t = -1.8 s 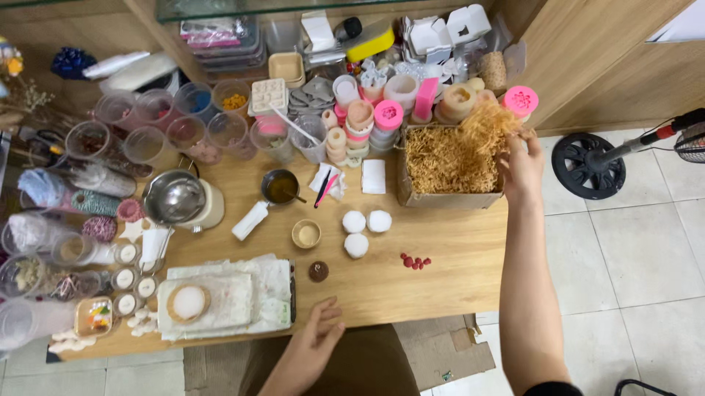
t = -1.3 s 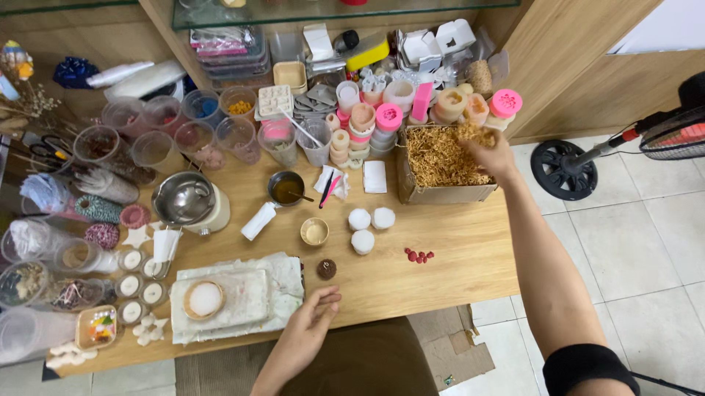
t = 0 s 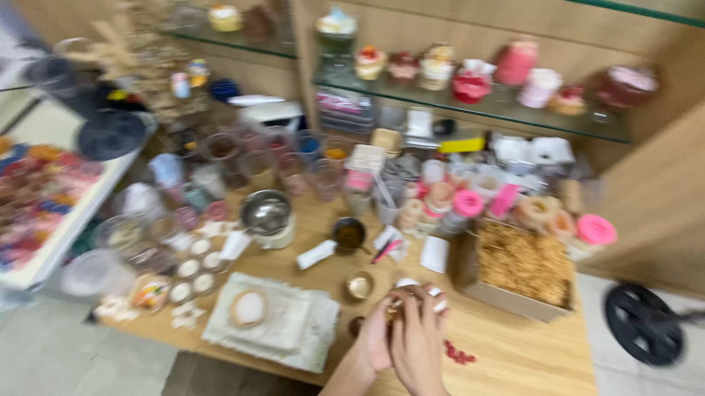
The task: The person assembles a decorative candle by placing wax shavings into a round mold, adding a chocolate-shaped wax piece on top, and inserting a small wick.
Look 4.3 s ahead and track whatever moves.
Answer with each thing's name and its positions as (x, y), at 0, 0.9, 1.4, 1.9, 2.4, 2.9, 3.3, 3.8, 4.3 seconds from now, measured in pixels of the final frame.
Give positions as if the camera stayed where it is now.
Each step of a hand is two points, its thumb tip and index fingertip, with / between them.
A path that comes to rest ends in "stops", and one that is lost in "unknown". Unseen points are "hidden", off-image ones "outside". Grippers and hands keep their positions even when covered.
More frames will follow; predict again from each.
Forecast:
brown chocolate-shaped wax piece: (356, 327) (356, 327) (356, 327) (369, 325) (494, 373) (510, 362) stops
white paper-covered tray: (272, 321) (272, 321) (272, 321) (282, 317) (283, 324) (314, 339) (333, 340) stops
round tan mold with white wax: (249, 308) (249, 308) (249, 308) (257, 306) (256, 314) (292, 330) (313, 331) (319, 324) (318, 324)
left hand: (399, 290)/(430, 286) (334, 299)/(376, 294) (191, 304)/(199, 305) (218, 288)/(224, 285) (229, 298)/(248, 300) (259, 308)/(275, 309) (277, 311)/(292, 310) (270, 315)/(280, 316) (268, 313)/(274, 313)
right hand: (400, 314)/(396, 292) (342, 331)/(332, 313) (364, 342)/(379, 343) (361, 336)/(378, 322) (482, 379)/(509, 374) (496, 367)/(524, 362) (469, 350)/(492, 332) (402, 326)/(421, 310) (407, 325)/(437, 315)

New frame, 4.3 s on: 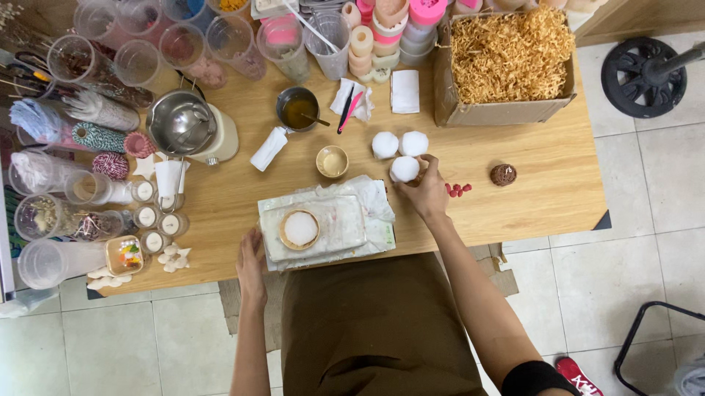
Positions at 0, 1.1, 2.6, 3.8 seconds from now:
left hand: (245, 236)/(254, 229) (245, 233)/(255, 227) (340, 228)/(328, 205) (346, 224)/(334, 196)
right hand: (395, 182)/(423, 159) (395, 181)/(432, 141) (350, 226)/(354, 202) (363, 217)/(360, 189)

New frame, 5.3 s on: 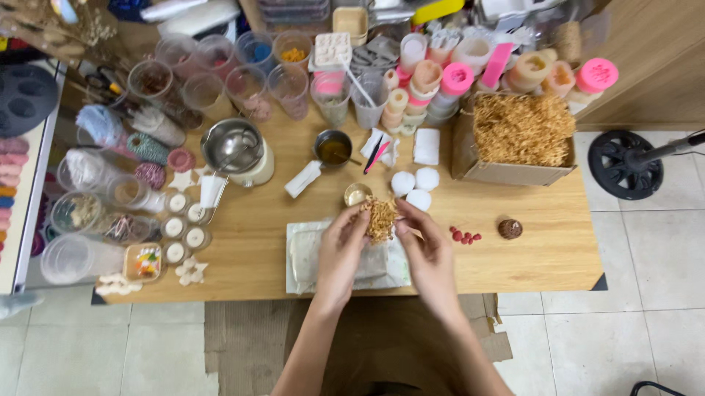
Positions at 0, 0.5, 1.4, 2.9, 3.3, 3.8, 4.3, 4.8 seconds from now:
clump of tan shavings: (380, 219) (385, 237) (394, 277) hidden hidden hidden hidden (364, 227)
left hand: (362, 216)/(368, 204) (376, 227)/(404, 210) (367, 221)/(412, 196) (397, 234)/(431, 223) (381, 236)/(428, 224) (385, 236)/(425, 229) (368, 234)/(410, 226) (333, 212)/(353, 201)
right hand: (400, 227)/(401, 200) (378, 229)/(370, 199) (374, 269)/(373, 230) (387, 241)/(375, 213) (372, 250)/(360, 219) (378, 245)/(363, 215) (356, 253)/(342, 216) (365, 241)/(366, 213)

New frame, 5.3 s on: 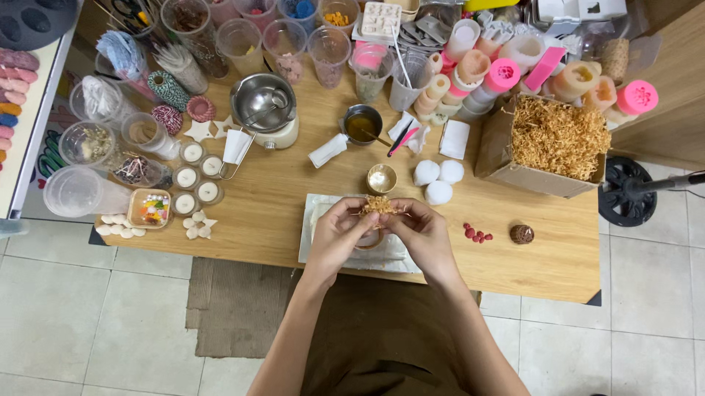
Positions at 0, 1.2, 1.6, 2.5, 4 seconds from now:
clump of tan shavings: (378, 206) (377, 213) (380, 212) (376, 217) (369, 227)
left hand: (374, 216)/(373, 204) (373, 215)/(368, 201) (374, 215)/(369, 206) (378, 223)/(372, 202) (343, 226)/(342, 212)
right hand: (386, 219)/(386, 205) (381, 220)/(381, 206) (385, 220)/(386, 200) (390, 221)/(389, 200) (380, 226)/(383, 218)

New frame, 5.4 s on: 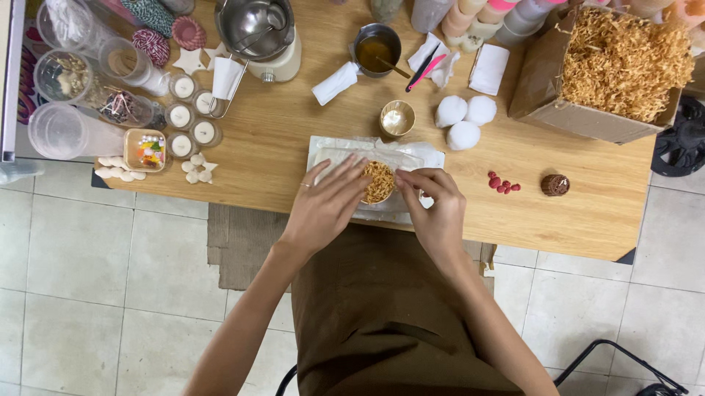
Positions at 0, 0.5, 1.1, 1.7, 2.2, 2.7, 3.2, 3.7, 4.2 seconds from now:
clump of tan shavings: (377, 181) (375, 182) (376, 187) (365, 177) (368, 183) (362, 180) (373, 182) hidden hidden
left hand: (360, 194)/(367, 177) (370, 195)/(368, 189) (372, 201)/(371, 182) (362, 198)/(363, 184) (352, 189)/(358, 175) (350, 197)/(358, 181) (357, 193)/(362, 178) (412, 183)/(400, 132) (425, 198)/(394, 134)
right hand: (404, 185)/(402, 170) (388, 183)/(391, 173) (385, 195)/(383, 171) (379, 195)/(370, 170) (380, 190)/(374, 172) (377, 197)/(373, 181) (386, 199)/(380, 173) (433, 183)/(434, 158) (456, 181)/(468, 152)

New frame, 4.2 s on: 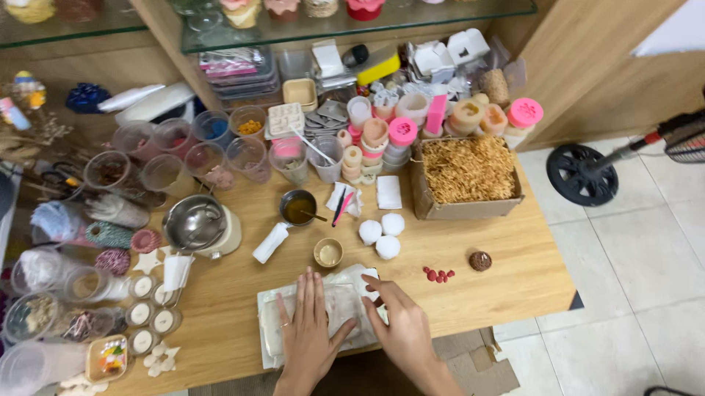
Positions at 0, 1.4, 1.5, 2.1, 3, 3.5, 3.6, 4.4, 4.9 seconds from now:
brown chocolate-shaped wax piece: (479, 261) (470, 255) (471, 258) (361, 308) (316, 317) (315, 312) (312, 323) stops
left hand: (356, 319)/(314, 275) (368, 378)/(360, 361) (359, 379)/(350, 359) (321, 342)/(280, 303) (317, 342)/(294, 302) (317, 340)/(279, 303) (315, 344)/(284, 304) (104, 333)/(94, 333) (74, 295)/(66, 294)
right hand: (366, 301)/(366, 276) (459, 261)/(481, 252) (460, 262)/(481, 253) (357, 328)/(362, 294) (308, 341)/(307, 305) (319, 323)/(315, 292) (317, 337)/(314, 296) (350, 322)/(345, 289) (366, 314)/(366, 286)

